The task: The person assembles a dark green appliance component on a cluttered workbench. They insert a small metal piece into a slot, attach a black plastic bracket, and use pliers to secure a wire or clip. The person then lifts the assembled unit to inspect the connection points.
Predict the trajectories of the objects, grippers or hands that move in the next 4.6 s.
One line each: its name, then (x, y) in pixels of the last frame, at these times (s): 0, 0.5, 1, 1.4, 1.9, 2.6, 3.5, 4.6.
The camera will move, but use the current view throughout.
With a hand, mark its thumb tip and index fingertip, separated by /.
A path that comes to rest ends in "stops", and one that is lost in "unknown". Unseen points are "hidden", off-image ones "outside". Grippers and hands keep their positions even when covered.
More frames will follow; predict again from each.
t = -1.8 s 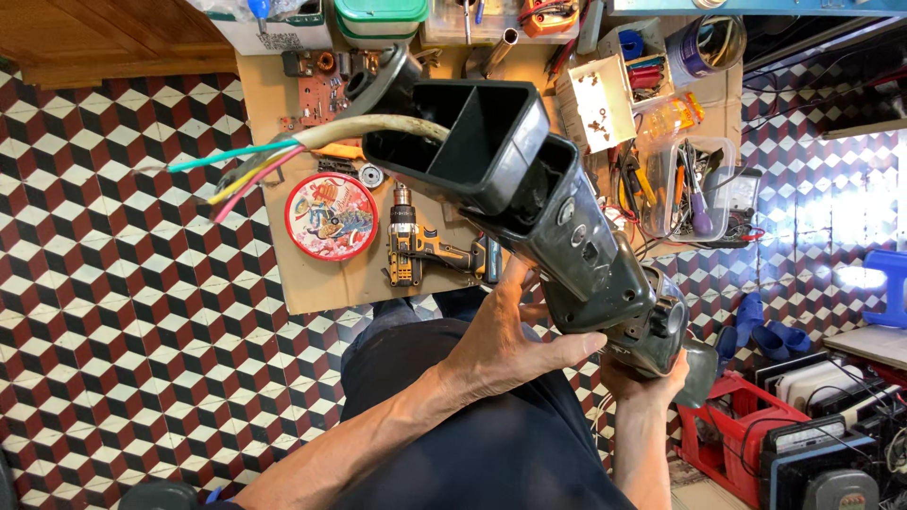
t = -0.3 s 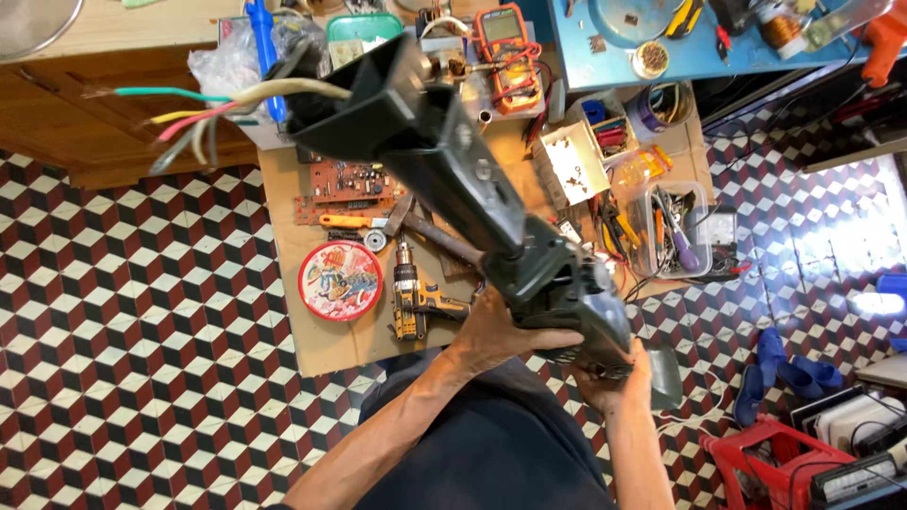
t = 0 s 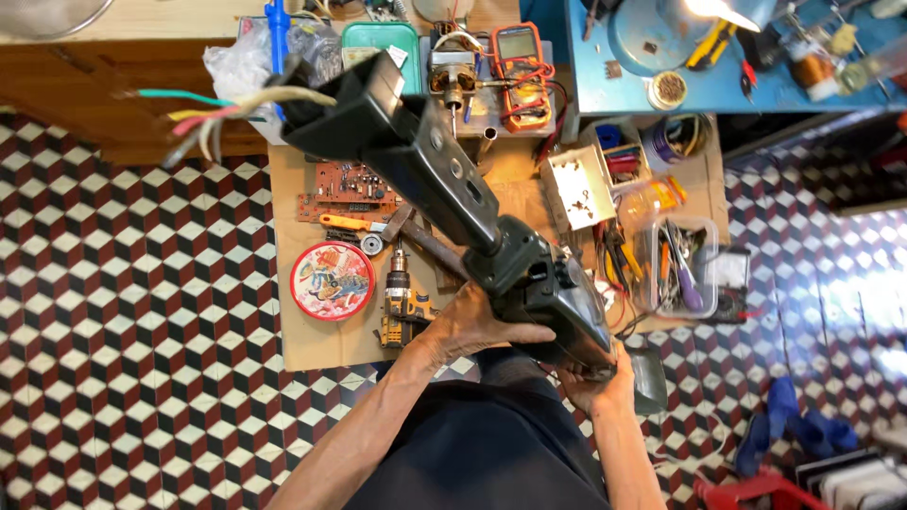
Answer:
dark green fan stand: (546, 300) (568, 278) (571, 249) (559, 242) (571, 244) (574, 249) (563, 253) (565, 251)
black knob with metal bolt: (565, 269) (587, 249) (595, 212) (583, 204) (592, 215) (596, 222) (597, 214) (599, 212)
left hand: (546, 340)/(537, 261) (587, 300)/(567, 229) (577, 272)/(565, 209) (566, 262)/(553, 217) (566, 271)/(563, 223) (573, 271)/(560, 227) (574, 266)/(548, 216) (572, 267)/(550, 224)
right hand: (619, 338)/(592, 338) (616, 322)/(594, 331) (618, 223)/(610, 203) (594, 207)/(585, 199) (594, 231)/(596, 206) (600, 236)/(599, 218) (605, 222)/(598, 209) (611, 216)/(601, 206)

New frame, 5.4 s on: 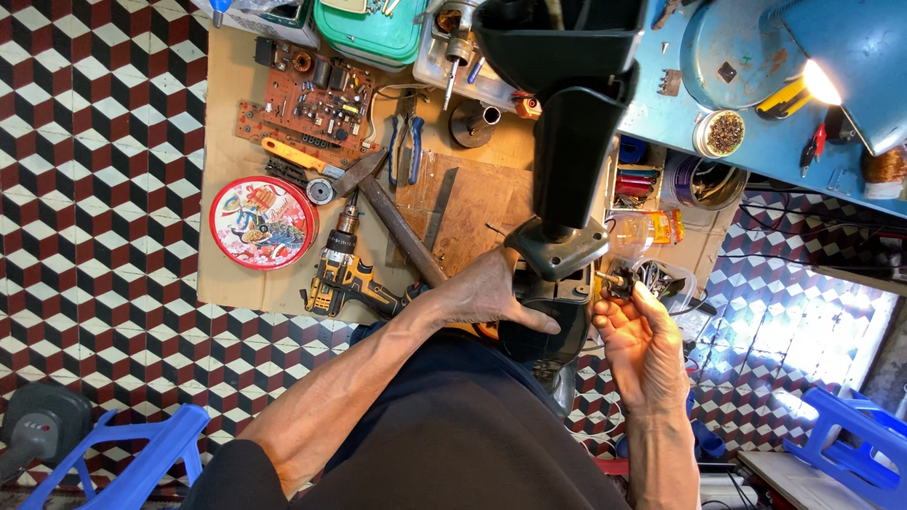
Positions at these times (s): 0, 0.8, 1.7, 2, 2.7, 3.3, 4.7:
dark green fan stand: (550, 309) (506, 257) (507, 259) (510, 261) (535, 257) stops
black knob with metal bolt: (619, 286) (593, 271) (603, 266) (590, 261) (598, 267) (592, 270) (579, 343)
left hand: (549, 335)/(548, 243) (507, 278)/(492, 212) (509, 274)/(474, 232) (507, 268)/(468, 230) (591, 275)/(594, 258) (592, 280)/(591, 265) (566, 351)/(559, 347)
right hand: (645, 289)/(625, 284) (617, 283)/(593, 267) (612, 284)/(617, 256) (600, 279)/(603, 252) (593, 292)/(600, 256) (595, 294)/(593, 260) (585, 370)/(583, 327)

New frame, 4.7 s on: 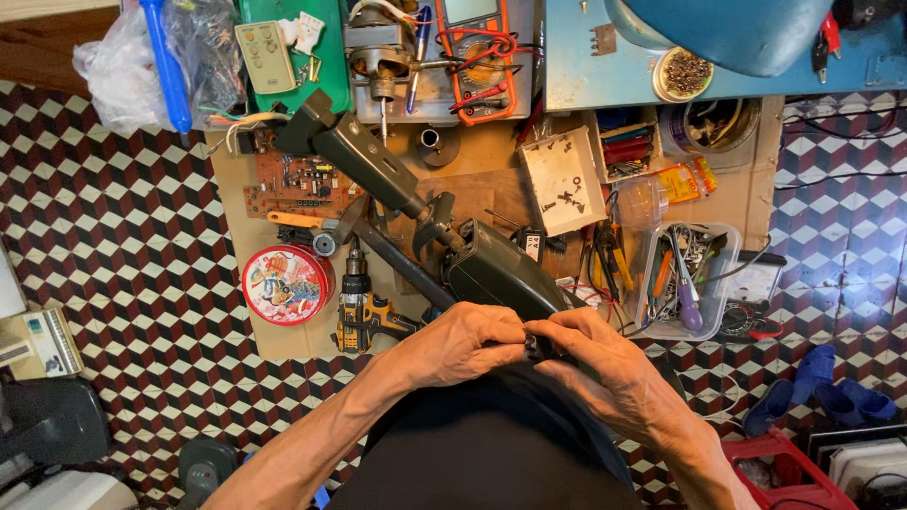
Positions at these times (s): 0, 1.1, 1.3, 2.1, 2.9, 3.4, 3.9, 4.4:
black knob with metal bolt: (537, 344) (563, 283) (567, 277) (551, 270) (527, 239) (537, 227) (512, 221) (515, 216)
yellow-handled pliers: (611, 259) (611, 259) (611, 259) (611, 259) (617, 241) (619, 250) (657, 291) (639, 319)
left hand: (521, 356)/(519, 351) (550, 292)/(546, 281) (556, 290)/(553, 276) (542, 282)/(543, 262) (522, 249)/(527, 223) (507, 208)/(537, 225) (493, 201)/(511, 218) (496, 208)/(510, 208)
right hand: (548, 373)/(536, 327) (578, 283)/(565, 263) (589, 283)/(576, 264) (562, 280)/(546, 267) (624, 266)/(630, 264) (613, 271)/(632, 265) (657, 300)/(675, 295) (657, 307)/(673, 311)

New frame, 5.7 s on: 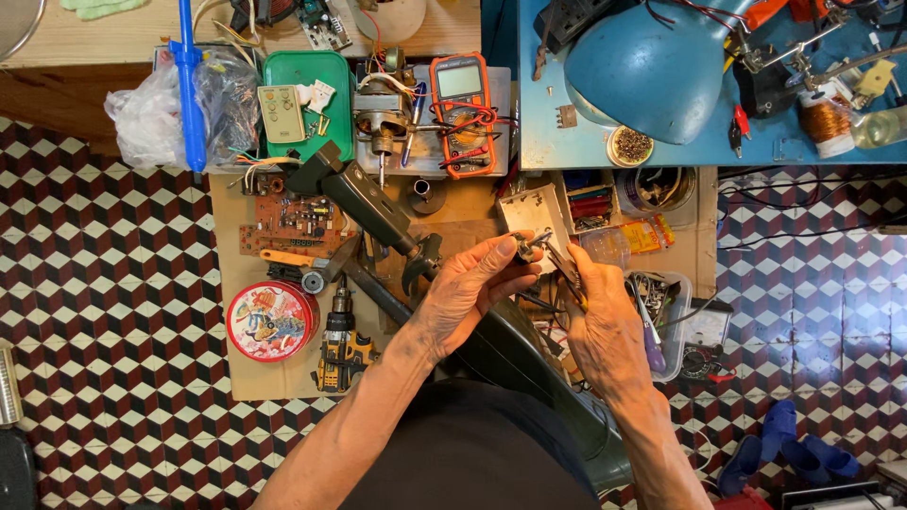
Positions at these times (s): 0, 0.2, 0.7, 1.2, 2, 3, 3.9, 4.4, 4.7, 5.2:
black knob with metal bolt: (529, 248) (530, 255) (531, 258) (520, 267) (513, 281) (509, 290) (505, 308) (509, 289) (503, 297) (506, 304)
yellow-handled pliers: (568, 278) (562, 280) (563, 285) (562, 297) (551, 296) (540, 304) (541, 315) stops
left hand: (503, 247)/(530, 239) (511, 251)/(536, 247) (514, 255)/(539, 249) (537, 287)/(533, 248) (533, 305)/(522, 281) (517, 307)/(509, 299) (513, 329)/(509, 321) (497, 290)/(497, 281) (508, 312)/(501, 299) (521, 323)/(515, 308)
right hand: (572, 301)/(574, 246) (574, 304)/(568, 239) (573, 313)/(569, 255) (568, 314)/(558, 286) (580, 307)/(567, 278) (565, 317)/(556, 295) (567, 315)/(556, 298) (550, 330)/(553, 318) (538, 332)/(553, 320) (561, 316)/(560, 308)

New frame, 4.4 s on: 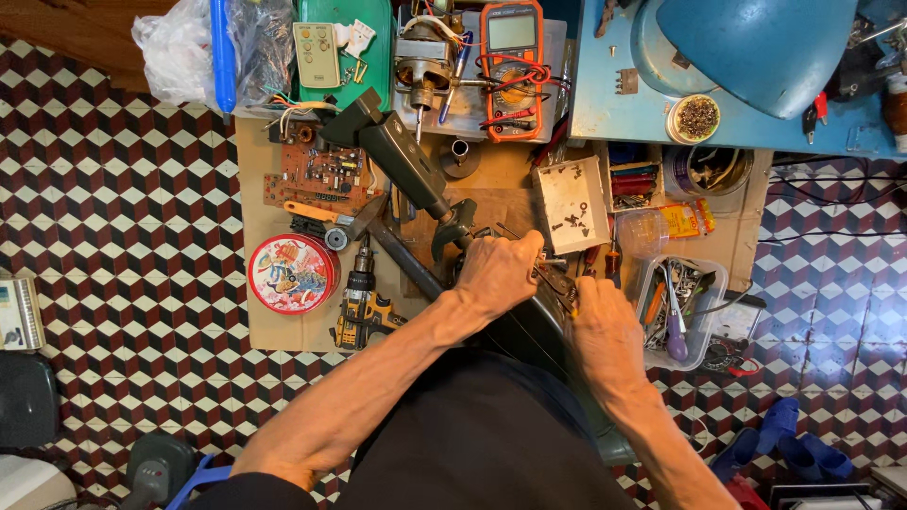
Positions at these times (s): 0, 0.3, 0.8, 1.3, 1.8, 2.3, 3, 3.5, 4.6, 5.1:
black knob with metal bolt: (537, 265) (532, 273) (536, 280) (534, 280) (528, 279) (536, 276) (543, 268) (538, 273) (500, 283) (507, 256)
left hand: (524, 265)/(525, 255) (537, 289)/(530, 275) (550, 302)/(545, 286) (553, 305)/(546, 292) (542, 310)/(524, 314) (543, 301)/(534, 306) (541, 282)/(534, 284) (544, 291)/(542, 264) (487, 273)/(494, 274) (484, 269)/(497, 269)
right hand: (576, 311)/(582, 299) (564, 312)/(581, 301) (592, 299)/(591, 290) (588, 294)/(589, 285) (582, 299)/(582, 284) (581, 307)/(586, 297) (568, 305)/(583, 298) (563, 304)/(575, 297) (575, 283)/(586, 269) (513, 274)/(518, 244)

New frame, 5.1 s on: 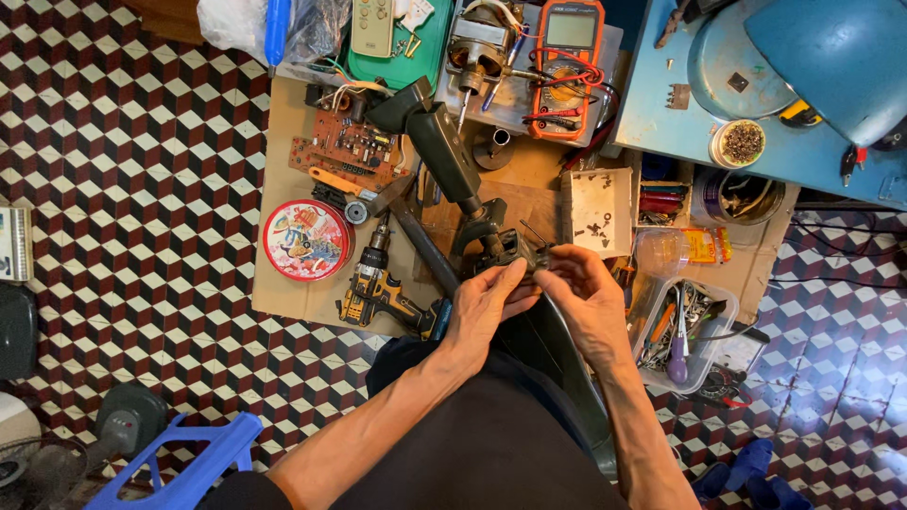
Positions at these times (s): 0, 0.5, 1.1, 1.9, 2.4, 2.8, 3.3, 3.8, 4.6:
dark green fan stand: (522, 300) (492, 276) (464, 265) (476, 271) (464, 286) (463, 296) stops
black knob with metal bolt: (537, 261) (536, 235) (535, 223) (538, 219) (541, 212) stops
left hand: (513, 269)/(523, 272) (511, 281)/(486, 250) (514, 264)/(498, 239) (519, 260)/(494, 236) (518, 258)/(502, 235) stops
right hand: (542, 279)/(550, 250) (536, 239)/(542, 220) (542, 217)/(542, 212) (542, 212)/(545, 203) (544, 208)/(548, 197) stops

